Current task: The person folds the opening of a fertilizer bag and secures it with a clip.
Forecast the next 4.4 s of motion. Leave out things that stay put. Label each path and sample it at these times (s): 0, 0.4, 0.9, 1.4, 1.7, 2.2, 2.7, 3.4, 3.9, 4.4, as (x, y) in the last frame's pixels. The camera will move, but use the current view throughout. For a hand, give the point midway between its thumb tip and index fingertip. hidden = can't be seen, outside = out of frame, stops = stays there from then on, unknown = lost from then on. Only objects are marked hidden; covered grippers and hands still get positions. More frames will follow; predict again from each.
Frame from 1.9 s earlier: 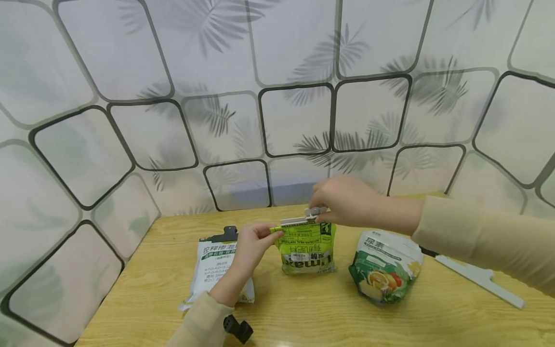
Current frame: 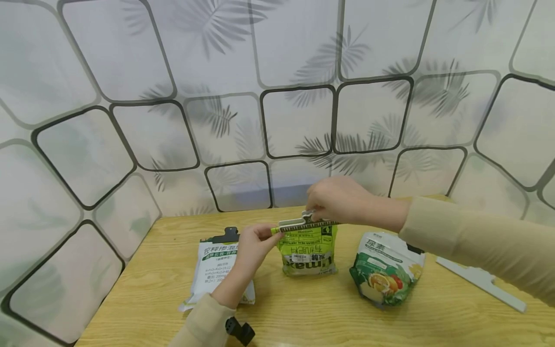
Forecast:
right hand: (313, 220) (313, 219) (312, 220) (307, 222) (305, 222) (301, 222) stops

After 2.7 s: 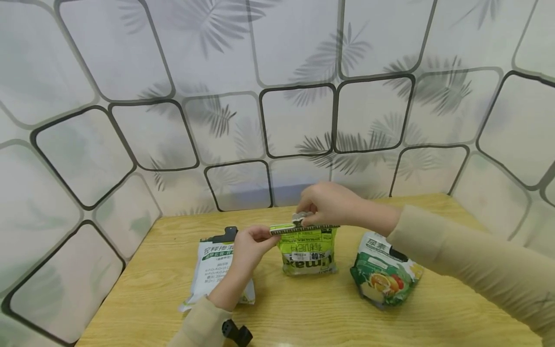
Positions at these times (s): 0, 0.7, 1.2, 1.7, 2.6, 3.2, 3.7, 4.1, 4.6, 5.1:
right hand: (300, 222) (300, 221) (299, 221) (298, 223) (298, 224) (301, 229) (303, 229) (308, 230) (311, 229) (315, 230)

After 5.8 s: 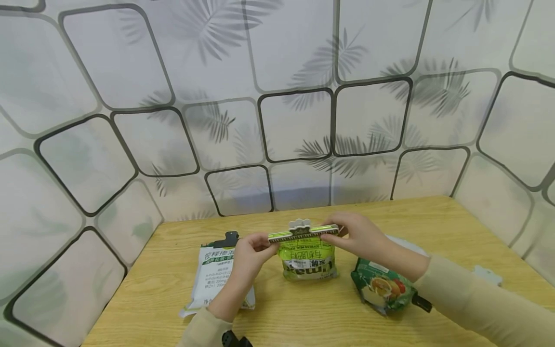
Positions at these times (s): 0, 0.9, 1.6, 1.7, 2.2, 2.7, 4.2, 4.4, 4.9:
right hand: (321, 234) (334, 242) (337, 244) (337, 245) (337, 247) (336, 246) (332, 243) stops

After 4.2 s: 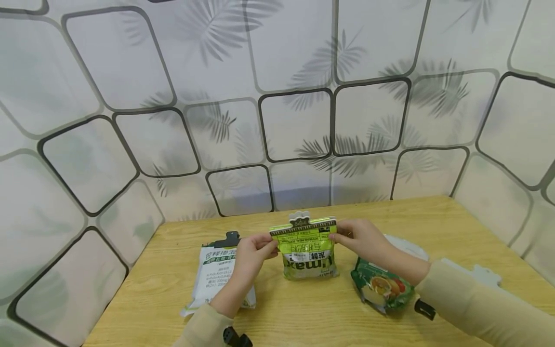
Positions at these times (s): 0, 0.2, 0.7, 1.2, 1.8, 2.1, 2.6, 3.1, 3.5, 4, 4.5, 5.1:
lime green Umax fertilizer bag: (307, 252) (307, 252) (307, 257) (306, 262) stops
right hand: (332, 241) (333, 241) (331, 244) (327, 245) (326, 245) (327, 246) (327, 245) (328, 250) (326, 250) (325, 251) stops

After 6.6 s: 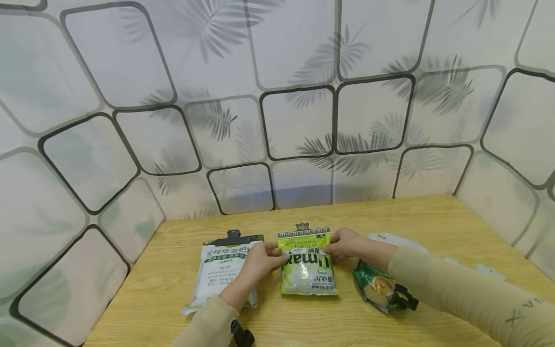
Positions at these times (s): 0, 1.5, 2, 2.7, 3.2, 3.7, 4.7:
left hand: (284, 250) (278, 245) (288, 243) (306, 242) (318, 243) (328, 245) (342, 246)
right hand: (325, 252) (334, 249) (341, 248) (357, 248) (364, 249) (373, 250) (392, 254)

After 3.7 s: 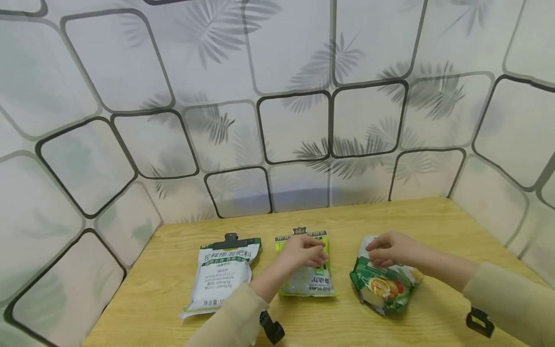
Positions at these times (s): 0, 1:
left hand: (325, 247) (338, 248)
right hand: (369, 252) (388, 256)

